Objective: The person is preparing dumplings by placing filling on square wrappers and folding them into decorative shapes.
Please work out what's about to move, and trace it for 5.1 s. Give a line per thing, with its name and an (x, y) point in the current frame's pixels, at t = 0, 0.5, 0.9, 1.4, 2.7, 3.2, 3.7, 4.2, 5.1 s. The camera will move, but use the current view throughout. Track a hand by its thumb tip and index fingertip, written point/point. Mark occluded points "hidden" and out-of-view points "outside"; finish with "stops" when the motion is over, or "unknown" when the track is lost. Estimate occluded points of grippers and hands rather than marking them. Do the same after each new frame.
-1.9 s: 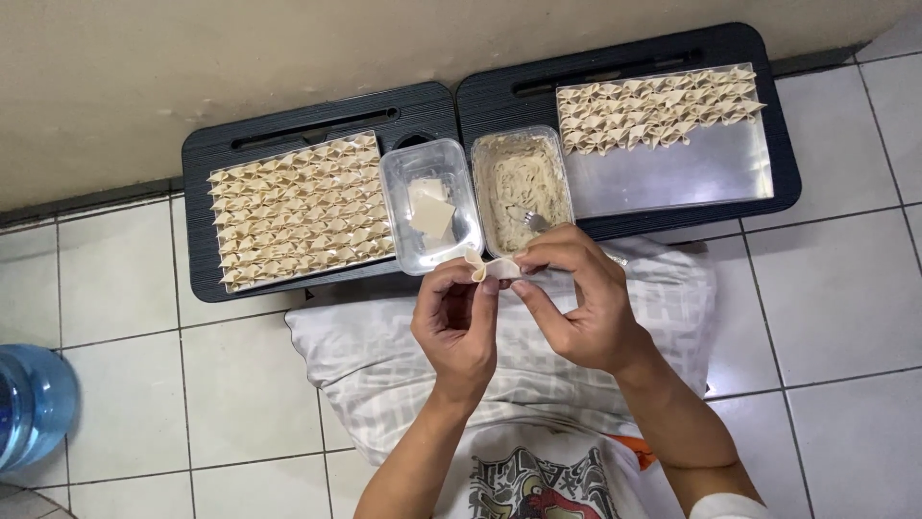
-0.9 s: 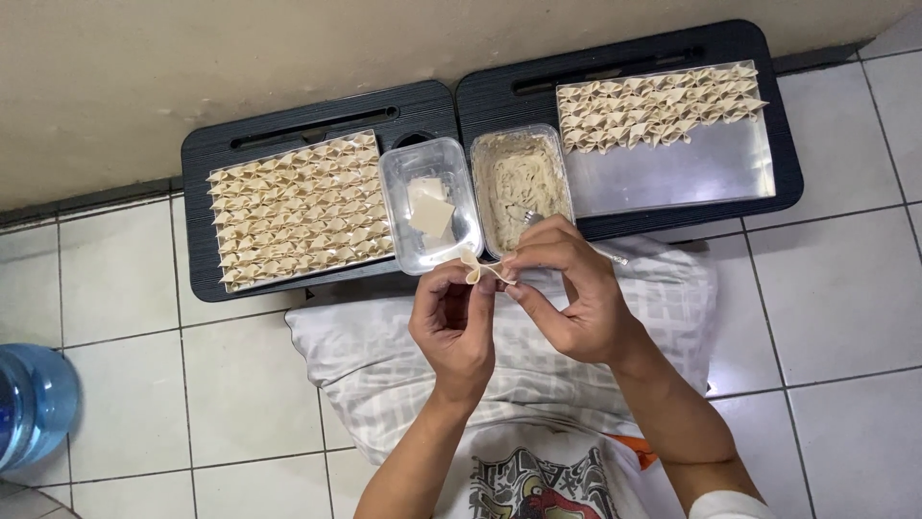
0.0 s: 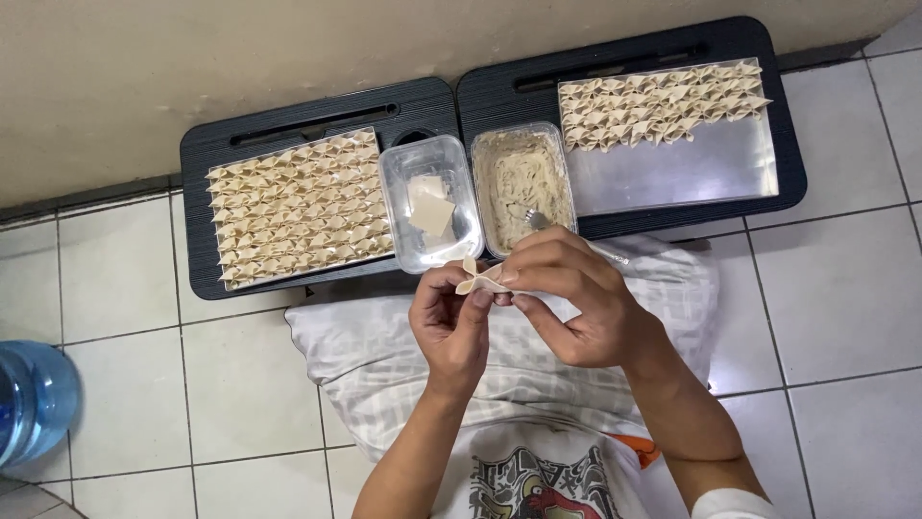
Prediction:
flower-folded dumpling: (480, 278) (479, 274) (479, 270) (480, 275) (500, 304) (502, 313) (505, 321) (511, 330) (511, 340)
left hand: (488, 289)/(472, 291) (486, 284)/(473, 286) (489, 282)/(473, 284) (483, 284)/(469, 288) (502, 317)/(489, 312) (501, 315)/(492, 316) (506, 319)/(495, 314) (509, 327)/(504, 327) (506, 334)/(500, 334)
right hand: (515, 291)/(501, 280) (512, 281)/(501, 280) (508, 271)/(494, 279) (519, 277)/(496, 293) (512, 310)/(521, 270) (519, 313)/(525, 275) (509, 318)/(517, 288) (516, 327)/(531, 298) (515, 332)/(532, 320)

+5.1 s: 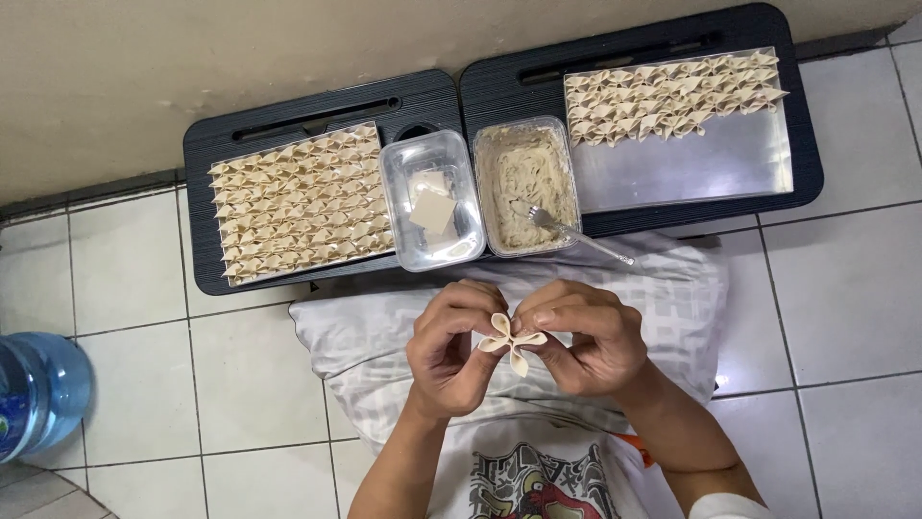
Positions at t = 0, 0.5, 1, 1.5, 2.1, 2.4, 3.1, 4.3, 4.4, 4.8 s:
flower-folded dumpling: (513, 342) (512, 344) (509, 342) (512, 346) (511, 347) (509, 347) (527, 312) (707, 213) (732, 171) (701, 136)
left hand: (507, 335)/(502, 335) (507, 337)/(503, 339) (504, 333)/(499, 336) (504, 338)/(502, 340) (503, 337)/(504, 338) (503, 339)/(503, 338) (525, 328)/(518, 290) (639, 291)/(636, 273) (626, 284)/(637, 279) (605, 300)/(625, 288)
right hand: (517, 333)/(534, 321) (518, 337)/(542, 325) (520, 334)/(543, 317) (520, 340)/(539, 333) (521, 341)/(538, 340) (519, 340)/(539, 339) (545, 303)/(548, 323) (729, 207)/(727, 206) (752, 163)/(749, 157) (715, 138)/(715, 125)

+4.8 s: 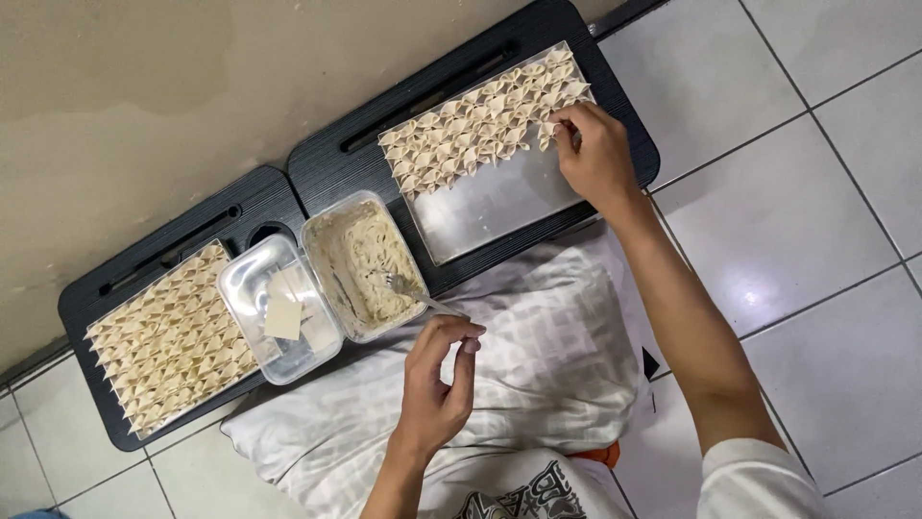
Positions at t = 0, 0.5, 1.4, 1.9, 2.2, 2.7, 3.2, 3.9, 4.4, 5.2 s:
square dumpling wrapper: (282, 319) (282, 319) (282, 319) (282, 319) (282, 319) (282, 319) (282, 319) (289, 318) (299, 320) (293, 344)
left hand: (471, 351)/(483, 336) (480, 350)/(488, 336) (475, 354)/(484, 340) (478, 357)/(485, 345) (481, 356)/(491, 343) (476, 356)/(485, 344) (340, 384)/(349, 376) (300, 347)/(273, 326) (305, 344)/(284, 326) (291, 337)/(311, 354)
right hand: (561, 132)/(554, 121) (549, 129)/(541, 121) (572, 137)/(568, 108) (549, 131)/(540, 127) (558, 134)/(545, 117) (597, 184)/(598, 169) (441, 289)/(434, 281) (313, 330)/(293, 295) (313, 323)/(293, 298) (310, 371)/(289, 373)

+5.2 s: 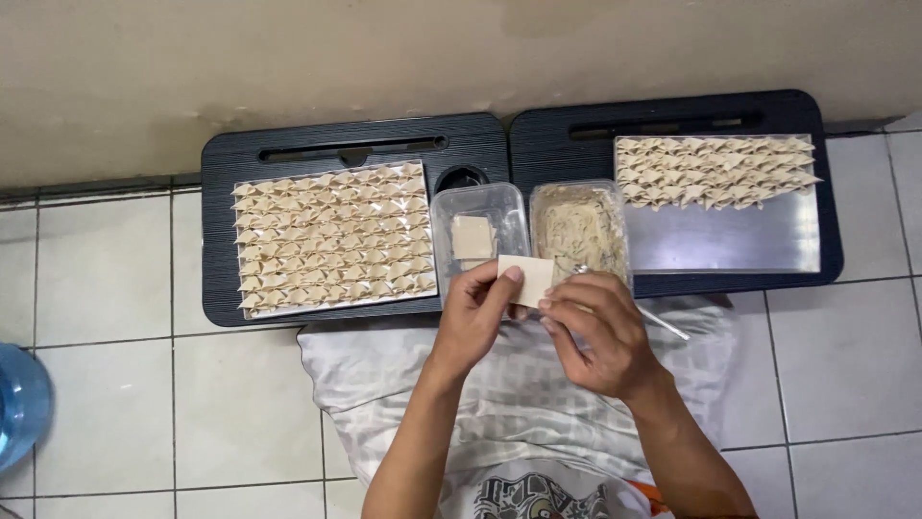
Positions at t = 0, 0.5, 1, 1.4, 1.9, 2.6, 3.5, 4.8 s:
square dumpling wrapper: (524, 280) (501, 252) (506, 251) (516, 262) (517, 260) (517, 259) (517, 257) (533, 293)
metal fork: (631, 304) (615, 296) (624, 282) (622, 262) (612, 261) (635, 281) (635, 273) (612, 286)
left hand: (516, 273)/(528, 296) (498, 258)/(510, 256) (507, 257)/(519, 282) (511, 262)/(518, 293) (512, 261)/(519, 293) (514, 261)/(520, 291) (515, 262)/(523, 292) (512, 294)/(535, 314)
right hand: (544, 311)/(540, 306) (634, 309)/(636, 287) (634, 293)/(629, 284) (636, 268)/(630, 271) (630, 269)/(614, 269) (657, 288)/(642, 290) (656, 289)/(648, 287) (634, 283)/(612, 282)

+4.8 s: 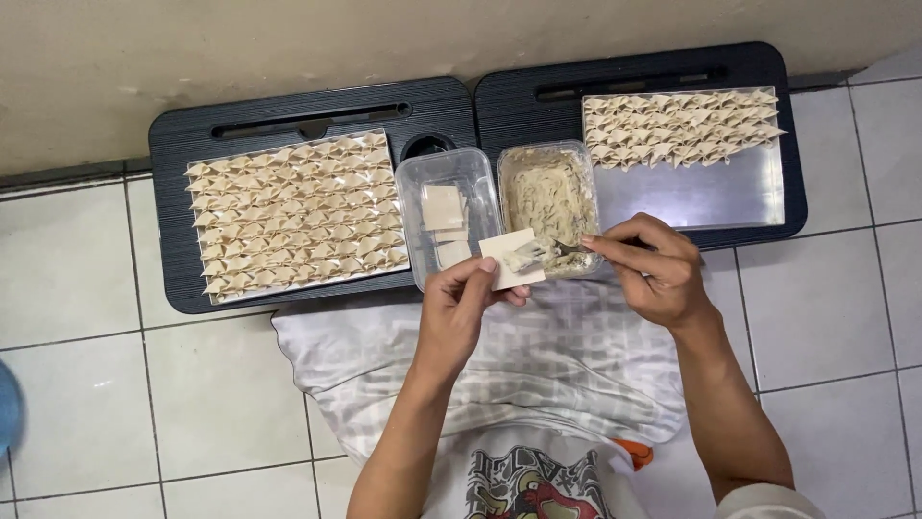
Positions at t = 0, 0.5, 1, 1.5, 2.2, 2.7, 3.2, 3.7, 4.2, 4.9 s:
square dumpling wrapper: (511, 259) (507, 253) (521, 258) (520, 258) (527, 270) (528, 272) (528, 265) (523, 261) (524, 265) (531, 260)
metal fork: (588, 247) (607, 251) (619, 265) (615, 261) (625, 271) (612, 263) (620, 263) (625, 274) (615, 273) (625, 261)
left hand: (490, 260)/(515, 279) (493, 260)/(525, 271) (507, 271)/(522, 275) (501, 267)/(524, 274) (511, 279)/(532, 291) (507, 276)/(529, 290) (513, 278)/(537, 297) (516, 274)/(527, 278) (506, 270)/(529, 273) (518, 278)/(540, 288)
right hand: (609, 242)/(588, 242) (636, 239)/(618, 241) (682, 267)/(638, 261) (686, 278)/(639, 262) (678, 283)/(643, 267) (666, 289)/(620, 258) (689, 273)/(643, 252) (693, 283)/(641, 267) (683, 285)/(633, 268) (693, 286)/(655, 259)

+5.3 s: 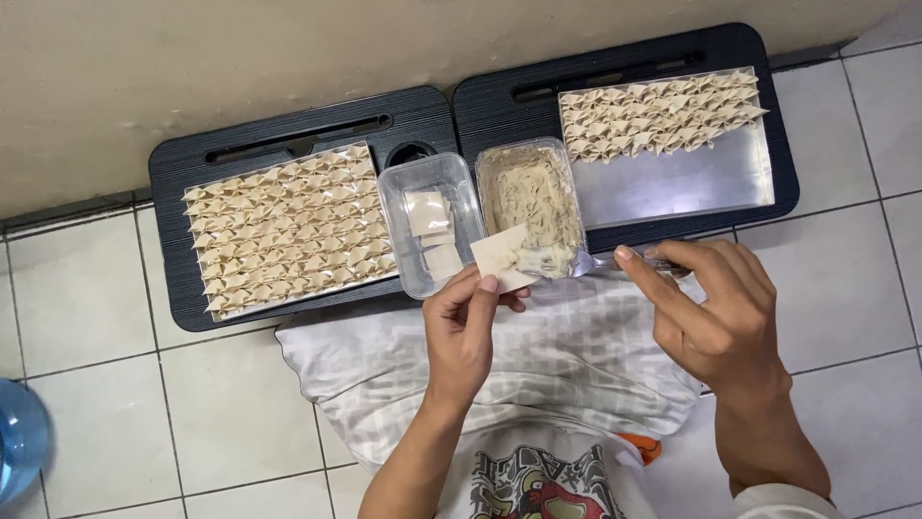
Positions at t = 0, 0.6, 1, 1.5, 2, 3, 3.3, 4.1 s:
square dumpling wrapper: (506, 259) (514, 269) (521, 269) (513, 255) (513, 254) (502, 249) (501, 255) (521, 279)
metal fork: (605, 261) (610, 265) (610, 280) (614, 267) (603, 261) (633, 250) (588, 245) (568, 258)
left hand: (495, 281)/(522, 286) (496, 271)/(512, 280) (498, 267)/(513, 279) (490, 261)/(509, 267) (494, 263)/(514, 268) (481, 262)/(501, 273) (477, 265)/(495, 253) (494, 271)/(509, 262)
right hand: (674, 281)/(623, 255) (680, 268)/(631, 258) (680, 277)/(639, 267) (667, 267)/(638, 252) (648, 265)/(617, 246) (678, 262)/(657, 242) (607, 246)/(589, 239) (547, 287)/(543, 291)

